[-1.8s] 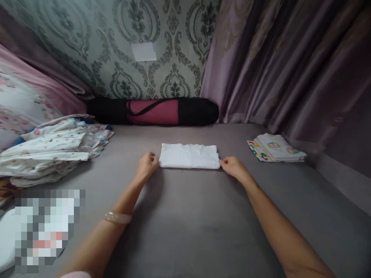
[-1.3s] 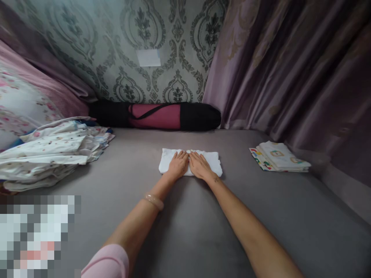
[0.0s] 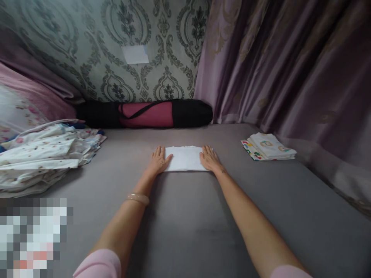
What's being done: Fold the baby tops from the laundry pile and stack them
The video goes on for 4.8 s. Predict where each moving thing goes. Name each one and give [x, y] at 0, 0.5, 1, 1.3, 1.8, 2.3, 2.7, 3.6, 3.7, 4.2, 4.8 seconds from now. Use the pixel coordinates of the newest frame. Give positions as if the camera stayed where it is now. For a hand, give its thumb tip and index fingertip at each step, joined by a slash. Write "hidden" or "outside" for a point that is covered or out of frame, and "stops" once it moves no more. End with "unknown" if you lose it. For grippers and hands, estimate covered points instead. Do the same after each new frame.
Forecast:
left hand: [171, 155]/[163, 148] [163, 156]/[158, 150] [160, 155]/[159, 150] [164, 159]/[162, 153] [165, 160]/[164, 153] [165, 160]/[164, 153] [164, 159]/[164, 153] [149, 151]/[153, 148] [149, 151]/[152, 148] [146, 151]/[151, 147] [164, 160]/[166, 153]
right hand: [201, 153]/[204, 147] [204, 153]/[207, 147] [210, 152]/[212, 145] [197, 154]/[201, 148] [190, 153]/[193, 146] [183, 154]/[184, 147] [175, 156]/[176, 148] [160, 157]/[163, 149] [159, 157]/[162, 149] [152, 159]/[155, 150] [169, 157]/[171, 148]

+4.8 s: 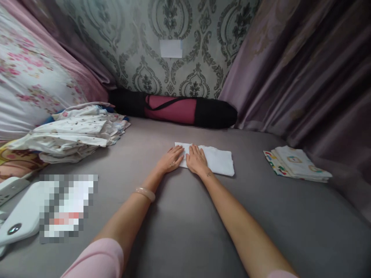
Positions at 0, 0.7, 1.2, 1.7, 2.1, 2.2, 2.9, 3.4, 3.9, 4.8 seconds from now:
plain white baby top: [205, 159] [203, 158] [202, 157] [202, 158] [203, 158] [203, 158] [205, 164] [205, 176] [206, 172] [190, 168]
left hand: [183, 156]/[185, 149] [202, 157]/[203, 150] [192, 154]/[188, 147] [185, 154]/[181, 146] [194, 166]/[192, 156] [190, 168]/[190, 161] [172, 172]/[188, 168] [200, 171]/[205, 167] [206, 174]/[206, 164] [172, 162]/[172, 164]
right hand: [187, 153]/[190, 145] [204, 157]/[205, 149] [218, 159]/[220, 153] [223, 161]/[226, 154] [232, 163]/[231, 159] [230, 165]/[230, 167] [229, 172]/[232, 174] [229, 179]/[229, 178] [227, 170]/[224, 166] [176, 166]/[178, 162]

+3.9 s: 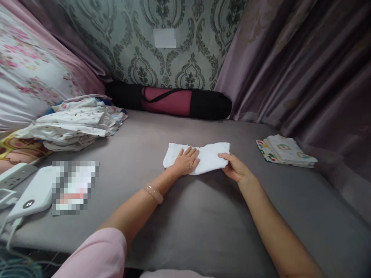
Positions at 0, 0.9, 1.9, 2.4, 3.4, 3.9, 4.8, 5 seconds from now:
plain white baby top: [198, 158] [184, 156] [181, 157] [183, 157] [182, 154] [182, 157] [174, 127] [188, 132]
left hand: [198, 160]/[199, 151] [167, 150]/[168, 153] [171, 156]/[169, 148] [162, 151]/[166, 149] [169, 151]/[165, 154] unknown
right hand: [217, 155]/[215, 152] [171, 153]/[173, 150] [178, 151]/[180, 144] [170, 152]/[170, 143] [171, 173]/[170, 158] [205, 149]/[196, 149] [217, 149]/[213, 146] [215, 149]/[212, 146]

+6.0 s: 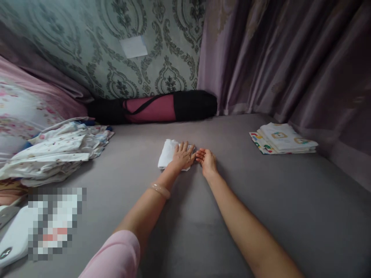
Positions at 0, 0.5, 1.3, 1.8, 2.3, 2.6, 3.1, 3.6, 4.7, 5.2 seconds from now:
plain white baby top: [174, 155] [178, 156] [179, 155] [179, 154] [177, 155] [178, 155] [179, 156] [187, 158] hidden [288, 130]
left hand: [195, 154]/[193, 145] [175, 147]/[171, 140] [171, 152]/[169, 145] [168, 153]/[169, 147] [159, 151]/[161, 146] [163, 150]/[161, 148] [175, 155]/[176, 151] [182, 155]/[186, 150] [197, 167]/[190, 157] [196, 167]/[189, 157]
right hand: [204, 151]/[201, 149] [203, 151]/[200, 149] [198, 151]/[193, 151] [176, 166]/[177, 157] [173, 148]/[174, 145] [191, 145]/[191, 152] [186, 152]/[188, 159] [193, 153]/[190, 158] unknown

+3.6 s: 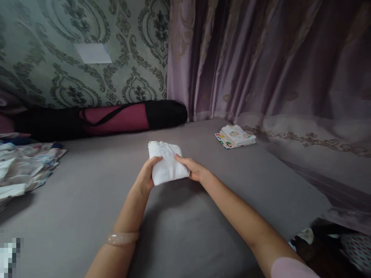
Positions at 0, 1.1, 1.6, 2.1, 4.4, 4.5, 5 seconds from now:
plain white baby top: [168, 163] hidden [242, 125] [235, 131] stops
left hand: [164, 160]/[166, 155] [178, 170]/[169, 162] [177, 170]/[169, 162] [177, 170]/[169, 162] [178, 168]/[168, 160] [177, 168]/[168, 160] [36, 179]/[48, 174]

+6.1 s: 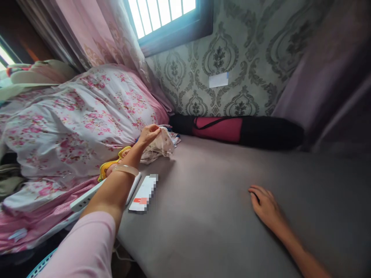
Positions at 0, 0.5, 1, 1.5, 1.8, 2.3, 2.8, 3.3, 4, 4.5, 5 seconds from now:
patterned baby top with ties: [161, 144] [205, 160] [232, 189] [245, 193] [249, 195] [249, 204] [245, 197] [247, 200] [246, 199] [251, 193] [266, 156]
left hand: [161, 129]/[161, 131] [211, 135]/[207, 137] [260, 184]/[256, 185] [244, 195]/[247, 184] [244, 181]/[245, 182] [267, 190]/[260, 195] [224, 168]/[223, 168] [222, 184]/[222, 176] [225, 185]/[226, 177] [230, 167]/[229, 169] [239, 124]/[234, 128]
right hand: [252, 195]/[247, 191] [255, 193]/[248, 188] [255, 192]/[252, 175] [284, 187]/[278, 187] [296, 201]/[294, 206] [270, 192]/[262, 184] [268, 185]/[262, 185] [269, 186]/[263, 183] [270, 186]/[264, 184] [278, 177]/[270, 176] [312, 136]/[302, 139]

